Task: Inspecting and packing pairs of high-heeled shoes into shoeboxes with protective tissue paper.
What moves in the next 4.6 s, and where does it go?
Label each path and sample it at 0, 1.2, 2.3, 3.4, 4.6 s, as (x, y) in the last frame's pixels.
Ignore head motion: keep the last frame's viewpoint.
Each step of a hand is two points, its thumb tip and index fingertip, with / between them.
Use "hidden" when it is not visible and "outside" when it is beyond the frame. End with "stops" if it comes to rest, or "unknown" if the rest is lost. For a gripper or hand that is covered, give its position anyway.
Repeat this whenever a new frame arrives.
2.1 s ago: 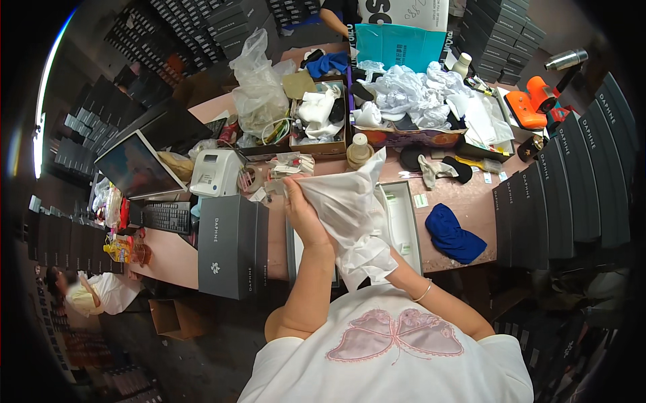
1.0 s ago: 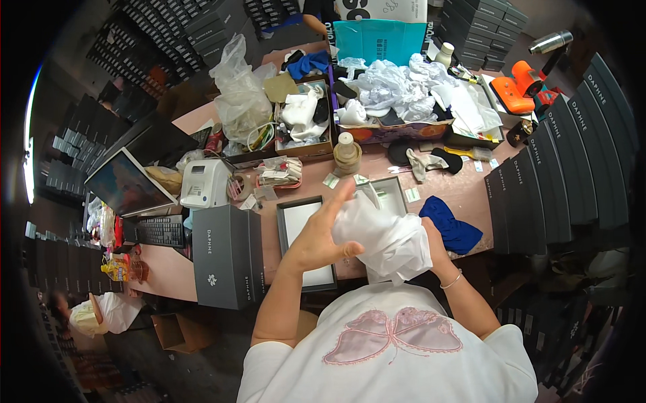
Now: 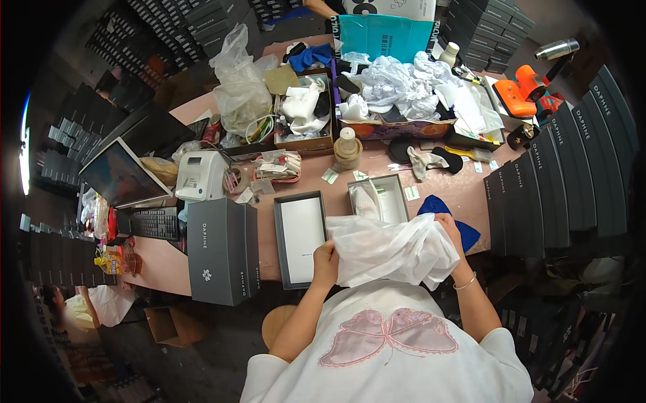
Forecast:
rose-gold block-heel sandal: hidden hidden hidden (363, 242) (342, 236)
white fabric shoe bag: (392, 250) (353, 292) (356, 263) (320, 197) (320, 197)
left hand: (338, 242)/(344, 239) (374, 240)/(383, 241) (318, 251)/(330, 237) (352, 234)/(361, 223) (325, 230)/(344, 222)
right hand: (424, 237)/(425, 226) (373, 277)/(374, 275) (384, 261)/(378, 254) (383, 242)/(375, 240) (371, 281)/(367, 255)

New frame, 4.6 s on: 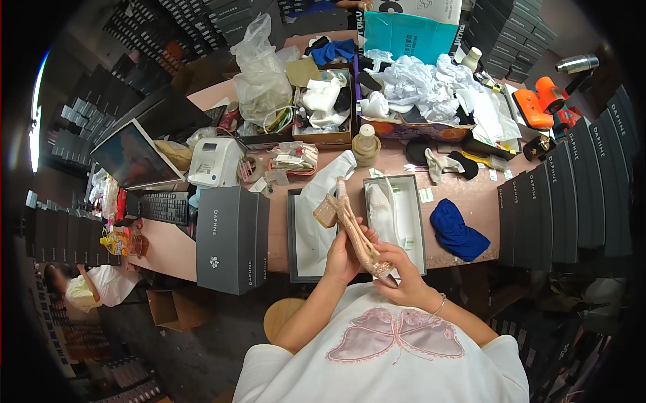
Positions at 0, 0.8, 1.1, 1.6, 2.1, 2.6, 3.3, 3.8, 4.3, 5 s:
rose-gold block-heel sandal: (355, 233) (377, 234) (365, 238) (324, 232) (396, 230) (402, 260) (402, 246) (373, 229) (357, 219) (357, 219)
white fabric shoe bag: (381, 215) (381, 215) (381, 215) (381, 215) (381, 215) (381, 215) (381, 215) (381, 215) (394, 226) (397, 216)
blue wiping cloth: (457, 231) (457, 231) (457, 231) (457, 231) (463, 229) (388, 241) (389, 244) (468, 218) stops
left hand: (338, 225)/(358, 219) (346, 230)/(353, 219) (335, 229)/(349, 223) (309, 218)/(330, 223) (346, 233)/(366, 234) (358, 250)/(371, 249) (357, 245)/(370, 240) (338, 227)/(341, 220) (372, 256)/(349, 231) (346, 242)/(350, 232)
right hand: (380, 280)/(379, 254) (408, 251)/(389, 235) (387, 256)/(368, 248) (419, 229)/(424, 213) (453, 228)/(456, 217) (375, 270)/(377, 262) (386, 246)/(391, 242) (403, 251)/(400, 242) (382, 244)/(385, 237) (373, 248)/(371, 241)

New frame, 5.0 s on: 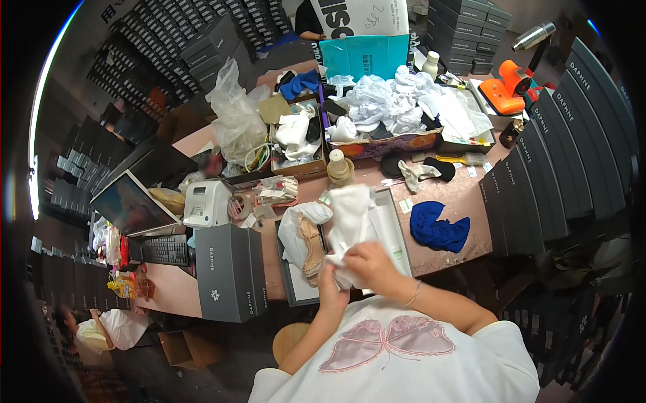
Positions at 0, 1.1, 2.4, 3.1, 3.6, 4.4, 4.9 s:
rose-gold block-heel sandal: hidden (425, 236) (435, 228) (379, 229) (369, 266) (368, 280) (368, 268)
white fabric shoe bag: (349, 230) (365, 253) (337, 220) (368, 232) stops
left hand: (331, 263)/(335, 252) (324, 255)/(333, 242) (257, 220)/(261, 212) (367, 224)/(380, 219) (359, 250)/(372, 248) (355, 259)/(370, 261) (365, 257)/(378, 259)
right hand: (354, 264)/(351, 258) (429, 232)/(418, 231) (454, 227)/(446, 223) (404, 254)/(403, 239) (393, 275)/(385, 268) (390, 296)/(380, 272) (375, 300)/(369, 283)

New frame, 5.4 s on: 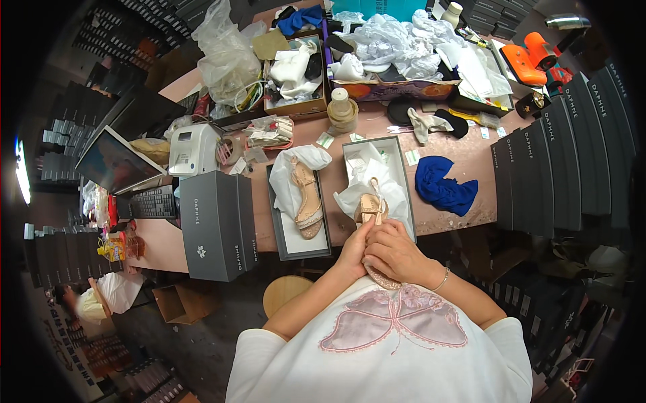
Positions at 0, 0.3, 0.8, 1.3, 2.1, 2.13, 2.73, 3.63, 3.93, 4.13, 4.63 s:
rose-gold block-heel sandal: (308, 200) (308, 200) (308, 200) (308, 200) (308, 200) (308, 200) (308, 206) (339, 217) (388, 225) (431, 211) (411, 214)
rose-gold block-heel sandal: (372, 222) (372, 228) (371, 235) (377, 236) (363, 237) (354, 248) (276, 247) (284, 245) (312, 223) (321, 210) (350, 226)
white fabric shoe bag: (287, 177) (287, 177) (287, 177) (287, 177) (287, 177) (287, 177) (287, 177) (292, 186) (312, 171) (338, 161) (338, 161)
left hand: (370, 215)/(388, 221) (366, 214)/(377, 215) (363, 214)/(376, 220) (369, 216)/(381, 221) (365, 210)/(379, 216) (370, 217)/(381, 219) (262, 248)/(276, 236) (274, 243)/(275, 236) (300, 214)/(302, 207) (310, 202)/(312, 198) (344, 212)/(350, 203)
right hand: (367, 263)/(369, 254) (381, 259)/(383, 249) (390, 259)/(392, 247) (396, 262)/(397, 250) (406, 231)/(396, 198) (403, 234)/(385, 202) (310, 190)/(306, 163) (333, 184)/(325, 171) (379, 197)/(369, 196) (426, 185)/(402, 184) (398, 189)/(375, 190)

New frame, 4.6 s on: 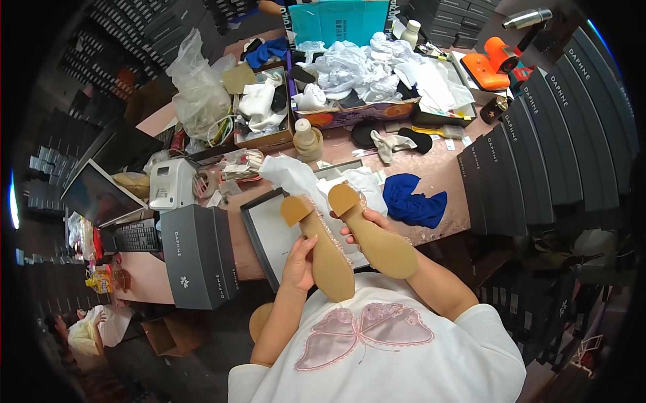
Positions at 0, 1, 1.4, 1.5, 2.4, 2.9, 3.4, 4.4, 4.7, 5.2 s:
rose-gold block-heel sandal: (372, 233) (341, 244) stops
rose-gold block-heel sandal: (320, 249) (326, 264) (319, 271) (315, 269) (323, 259) (304, 231) (307, 236) (367, 220) (395, 211) (410, 211)
white fabric shoe bag: (293, 179) (293, 179) (293, 179) (293, 179) (293, 179) (293, 179) (293, 179) (293, 179) (313, 182) (350, 164)
blue wiping cloth: (413, 201) (369, 273) (354, 282) (337, 284) (371, 217) (417, 186) stops
left hand: (312, 236)/(319, 227) (304, 251)/(321, 244) (301, 263)/(320, 254) (299, 263)/(317, 255) (305, 250)/(313, 233) (311, 237)/(311, 221) (301, 245)/(295, 232) (291, 204)/(283, 196) (282, 161)/(285, 160) (335, 153)/(330, 150)
right hand: (362, 210)/(342, 213) (381, 281)/(369, 267) (348, 294)/(341, 280) (334, 283)/(330, 268) (371, 212)/(377, 204) (394, 191)/(394, 165) (332, 243)/(326, 225) (383, 250)/(366, 217) (426, 234)/(388, 209) (450, 228)/(415, 211)

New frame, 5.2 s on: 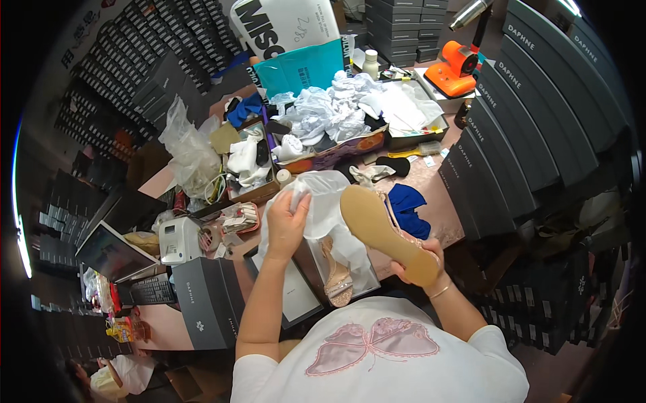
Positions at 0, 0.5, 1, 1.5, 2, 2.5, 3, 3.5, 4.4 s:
rose-gold block-heel sandal: (336, 273) (336, 273) (336, 273) (336, 268) (319, 237) (358, 252) (403, 261) (426, 222) (369, 262)
rose-gold block-heel sandal: (387, 236) (351, 262) hidden hidden hidden hidden hidden hidden hidden
white fabric shoe bag: (311, 207) (302, 230) (384, 229) (414, 221) stops
white fabric shoe bag: (353, 256) (353, 256) (353, 256) (353, 256) (353, 256) (353, 256) (348, 246) (348, 170) (333, 218)
left hand: (309, 196)/(305, 194) (318, 267)/(327, 249) (399, 309)/(414, 291) (335, 278)/(323, 266) (302, 283)/(291, 271) (330, 261)/(332, 252) (341, 233)/(333, 223) (354, 218)/(356, 211) (337, 249)/(339, 234)
right hand: (428, 244)/(391, 234) (351, 232)/(334, 233) (382, 245)/(382, 225) (359, 275)/(349, 266) (324, 265)/(317, 240) (362, 275)/(358, 266) (400, 289)/(393, 270) (444, 260)/(418, 232) (391, 254)/(369, 261)

